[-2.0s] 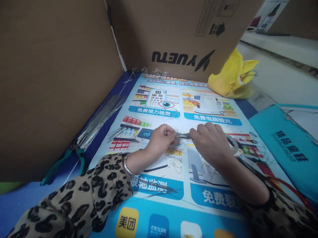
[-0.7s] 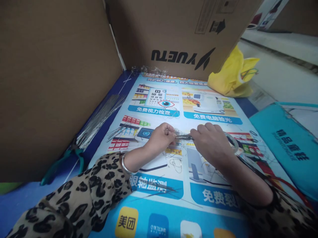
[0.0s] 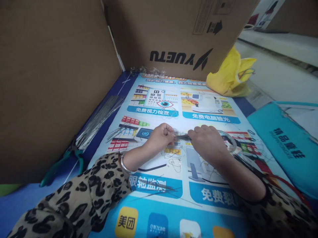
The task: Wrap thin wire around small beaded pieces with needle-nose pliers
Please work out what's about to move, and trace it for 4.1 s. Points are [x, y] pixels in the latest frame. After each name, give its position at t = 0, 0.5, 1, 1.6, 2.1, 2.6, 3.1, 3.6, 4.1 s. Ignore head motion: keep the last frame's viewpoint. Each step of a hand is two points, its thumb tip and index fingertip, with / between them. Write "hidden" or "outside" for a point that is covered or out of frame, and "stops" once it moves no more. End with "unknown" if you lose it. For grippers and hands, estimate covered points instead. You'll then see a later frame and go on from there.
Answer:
yellow-handled needle-nose pliers: [187, 137] [187, 136] [186, 136] [185, 137] [185, 138] [193, 133] [191, 134] stops
left hand: [174, 136]/[173, 132] [176, 135]/[173, 132] [175, 137]/[173, 133] [173, 138]/[173, 134] [174, 138]/[173, 134] [171, 135]/[170, 131] [172, 135]/[171, 132] [168, 133]/[171, 132] [171, 131]/[170, 130]
right hand: [193, 137]/[192, 138] [195, 134]/[194, 136] [195, 133]/[194, 135] [192, 135]/[192, 137] [191, 136]/[191, 138] [198, 133]/[198, 133] [197, 133]/[197, 135] [195, 135]/[196, 137] [198, 133]/[197, 136]

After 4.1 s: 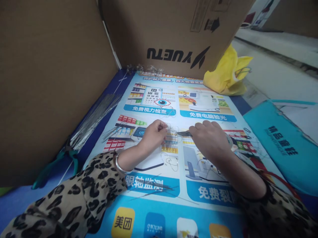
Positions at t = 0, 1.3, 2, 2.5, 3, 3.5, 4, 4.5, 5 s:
yellow-handled needle-nose pliers: [188, 134] [185, 134] [185, 134] [185, 134] [182, 135] [184, 134] [182, 134] stops
looped wire piece with beads: [168, 134] [171, 140] [171, 141] [171, 141] [171, 140] [170, 139] stops
left hand: [168, 130]/[167, 128] [175, 137]/[175, 136] [172, 137]/[175, 139] [172, 135]/[174, 138] [173, 137]/[174, 141] [171, 135]/[171, 137] [172, 134]/[171, 133] stops
right hand: [195, 132]/[194, 135] [190, 135]/[189, 135] [188, 134]/[188, 135] [189, 136]/[189, 135] [186, 135]/[185, 137] [188, 136]/[188, 135] [187, 135]/[186, 136] stops

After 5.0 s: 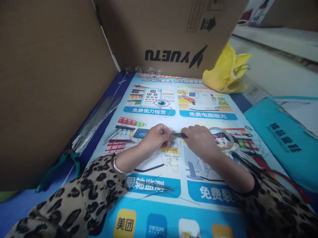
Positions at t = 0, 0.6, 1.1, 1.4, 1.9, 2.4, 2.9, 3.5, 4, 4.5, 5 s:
right hand: [186, 136]/[185, 136] [194, 133]/[192, 135] [192, 135]/[190, 136] [191, 135]/[189, 136] [190, 137]/[188, 137] [189, 137]/[187, 137] [190, 137]/[188, 137] stops

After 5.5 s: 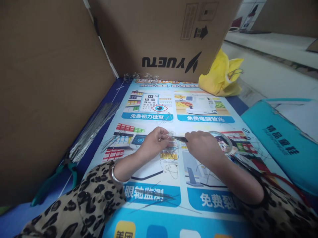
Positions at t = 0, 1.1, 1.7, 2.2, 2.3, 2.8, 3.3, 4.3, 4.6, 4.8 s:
yellow-handled needle-nose pliers: [184, 139] [183, 136] [183, 136] [183, 136] [183, 135] [183, 134] [194, 130] [274, 109] [255, 108] [235, 114]
looped wire piece with beads: [169, 142] [165, 140] [164, 138] [166, 142] stops
short thin wire strand: hidden hidden hidden hidden hidden hidden hidden hidden [202, 149] [197, 143]
left hand: [170, 141]/[168, 135] [158, 132]/[159, 132] [157, 130]/[158, 131] [155, 128]/[156, 127] [158, 131]/[159, 130] [161, 163]/[160, 166] [166, 164]/[167, 167] [197, 159]/[195, 157] [194, 156]/[195, 155] [194, 149]/[192, 148]
right hand: [190, 140]/[190, 142] [187, 137]/[188, 138] [186, 137]/[187, 136] [185, 137]/[187, 136] [185, 137]/[187, 136] [185, 136]/[187, 135] [188, 129]/[189, 131] [245, 112]/[242, 121] [235, 114]/[233, 119] [224, 117]/[222, 122]

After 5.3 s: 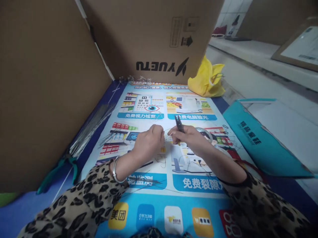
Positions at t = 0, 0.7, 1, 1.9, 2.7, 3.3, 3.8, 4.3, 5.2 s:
yellow-handled needle-nose pliers: [180, 128] [180, 131] [179, 130] [176, 131] [165, 142] stops
short thin wire strand: [165, 134] [170, 138] [169, 135] [165, 133] [159, 129] [159, 130] stops
left hand: [161, 133]/[159, 134] [171, 138]/[169, 147] [165, 132]/[169, 138] [162, 130]/[161, 132] [157, 124]/[154, 126] [159, 126]/[155, 126] [159, 127]/[159, 128] [160, 126]/[158, 128] [158, 125]/[156, 127]
right hand: [171, 132]/[172, 136] [170, 133]/[170, 136] [170, 133]/[172, 138] [168, 134]/[169, 142] [164, 142]/[163, 154] [164, 141]/[164, 153] [164, 141]/[164, 152] [164, 142]/[165, 154] [162, 143]/[164, 157]

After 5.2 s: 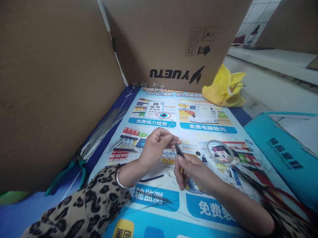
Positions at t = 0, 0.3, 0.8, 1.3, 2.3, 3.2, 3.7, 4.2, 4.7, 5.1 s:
short thin wire strand: [175, 141] [175, 141] [174, 140] [173, 142] [174, 140] [172, 144] [172, 144] [173, 144] [172, 146] [170, 146]
left hand: [172, 135]/[170, 137] [173, 135]/[171, 138] [174, 136]/[171, 139] [173, 137]/[170, 139] [169, 131]/[172, 135] [173, 136]/[177, 136] [174, 138]/[177, 138] [174, 141]/[178, 138] [175, 142]/[174, 142] [172, 139]/[171, 142]
right hand: [176, 156]/[177, 171] [176, 155]/[177, 171] [176, 154]/[178, 169] [173, 156]/[179, 168] [178, 153]/[185, 163] [173, 157]/[177, 172] [173, 156]/[177, 170] [173, 156]/[177, 169] [173, 160]/[179, 169] [174, 159]/[182, 170]

